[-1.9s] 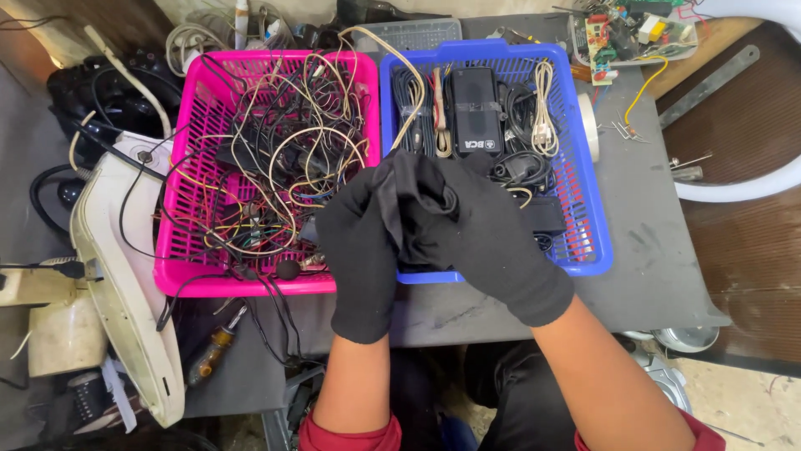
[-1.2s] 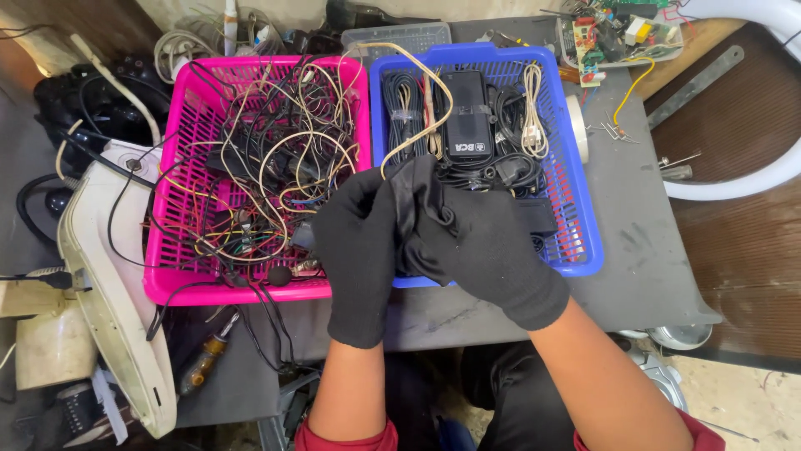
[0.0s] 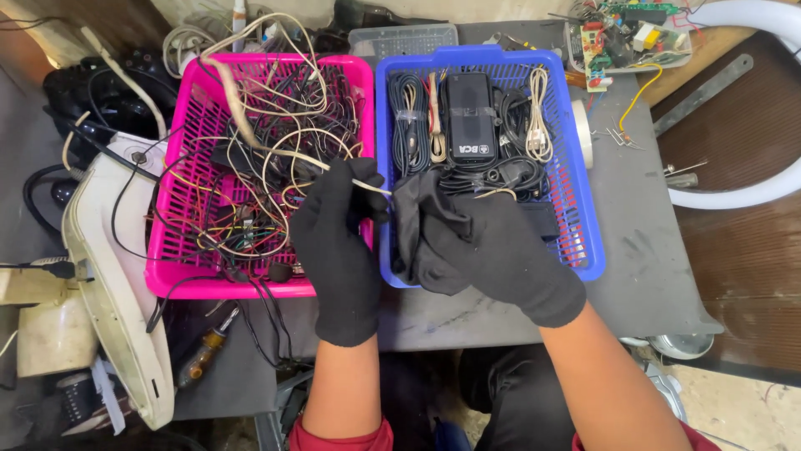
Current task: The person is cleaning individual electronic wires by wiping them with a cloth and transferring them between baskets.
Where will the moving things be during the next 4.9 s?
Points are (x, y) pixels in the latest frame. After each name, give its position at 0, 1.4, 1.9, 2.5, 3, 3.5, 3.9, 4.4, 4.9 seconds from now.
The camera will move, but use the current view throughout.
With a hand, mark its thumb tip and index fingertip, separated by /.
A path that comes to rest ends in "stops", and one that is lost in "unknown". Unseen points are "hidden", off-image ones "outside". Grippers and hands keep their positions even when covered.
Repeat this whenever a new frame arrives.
long beige wire: (269, 148) (333, 102) (355, 117) (398, 192) (401, 200) (409, 244) (403, 243) (421, 256) (422, 251)
left hand: (343, 172)/(366, 165) (379, 166)/(398, 178) (383, 177)/(398, 181) (385, 179)/(395, 174) (408, 174)/(405, 174) (413, 179)/(416, 193) (359, 172)/(375, 175) (392, 168)/(395, 173) (383, 168)/(386, 163)
right hand: (423, 217)/(440, 238) (422, 197)/(433, 223) (419, 228)/(431, 238) (422, 209)/(434, 230) (420, 209)/(443, 223) (426, 202)/(427, 227) (416, 210)/(425, 228) (409, 217)/(424, 234) (407, 214)/(425, 233)

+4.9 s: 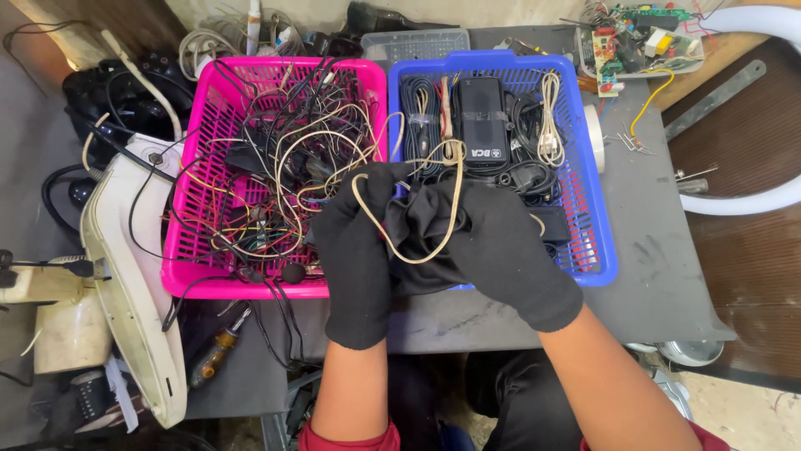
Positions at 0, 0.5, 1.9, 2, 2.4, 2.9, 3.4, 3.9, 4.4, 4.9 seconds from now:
black cloth: (424, 232) (430, 233) (422, 234) (423, 238) (432, 228) (437, 232) (439, 231) (426, 234) (439, 237) (440, 229)
long beige wire: (432, 251) (435, 251) (427, 250) (417, 248) (425, 250) (388, 199) (376, 156) (363, 179) (391, 201) (357, 195)
left hand: (394, 167)/(397, 162) (409, 167)/(403, 166) (380, 165)/(382, 163) (357, 162)/(367, 161) (408, 180)/(407, 179) (410, 179)/(414, 185) (412, 174)/(415, 190) (393, 172)/(391, 216) (406, 184)/(406, 199) (411, 164)/(409, 176)
right hand: (417, 213)/(434, 232) (417, 217)/(436, 233) (407, 228)/(432, 235) (408, 231)/(433, 237) (403, 204)/(436, 224) (423, 209)/(443, 232) (419, 214)/(443, 228) (414, 225)/(423, 213) (426, 224)/(430, 218) (428, 220)/(454, 223)

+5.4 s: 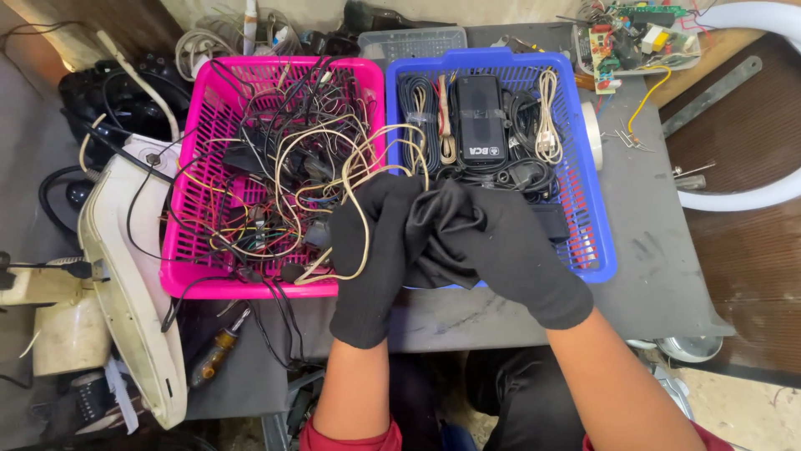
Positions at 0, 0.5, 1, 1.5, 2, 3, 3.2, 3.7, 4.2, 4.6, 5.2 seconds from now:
black cloth: (441, 231) (424, 243) (431, 243) (460, 216) (430, 234) (436, 221) (452, 216) (510, 183) (512, 172) (474, 194) (478, 180)
long beige wire: (354, 194) (342, 172) (344, 173) (369, 169) (347, 162) (357, 160) (367, 171) (426, 99) (436, 101) (431, 109) (415, 117)
left hand: (411, 179)/(421, 200) (362, 172)/(382, 204) (357, 171)/(372, 182) (443, 183)/(442, 191) (365, 170)/(374, 169) (403, 173)/(410, 163) (438, 184)/(439, 171) (473, 204)/(447, 140) (448, 189)/(449, 170) (461, 193)/(452, 169) (398, 176)/(398, 184)
right hand: (433, 226)/(439, 229) (420, 226)/(428, 233) (425, 229)/(426, 223) (446, 213)/(459, 183) (418, 225)/(435, 187) (418, 255)/(441, 183) (424, 253)/(448, 180) (465, 216)/(476, 162) (498, 187)/(488, 156) (521, 180)/(497, 164) (550, 160)/(518, 155)

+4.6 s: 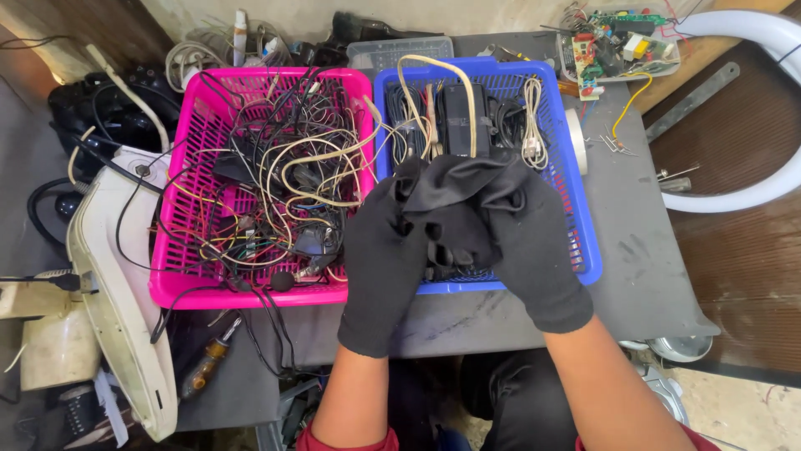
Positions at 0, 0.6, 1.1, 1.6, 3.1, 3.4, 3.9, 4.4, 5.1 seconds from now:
black cloth: (458, 200) (463, 186) (476, 190) (456, 205) (475, 195) (463, 203) (452, 219) (457, 209) (461, 220)
long beige wire: (413, 119) (398, 127) (388, 149) (349, 200) (389, 169) (403, 145) (406, 168) (384, 171) (384, 154)
left hand: (443, 201)/(435, 177) (383, 185)/(383, 193) (424, 194)/(402, 186) (351, 178)/(339, 179) (358, 222)/(341, 192) (432, 198)/(443, 169) (396, 195)/(403, 193) (371, 178)/(371, 162) (432, 192)/(422, 193)
right hand: (503, 186)/(480, 171) (531, 166)/(501, 161) (527, 171)/(506, 164) (460, 199)/(480, 144) (473, 200)/(477, 167) (465, 189)/(456, 164) (457, 201)/(451, 195) (464, 191)/(452, 184) (463, 196)/(451, 184)

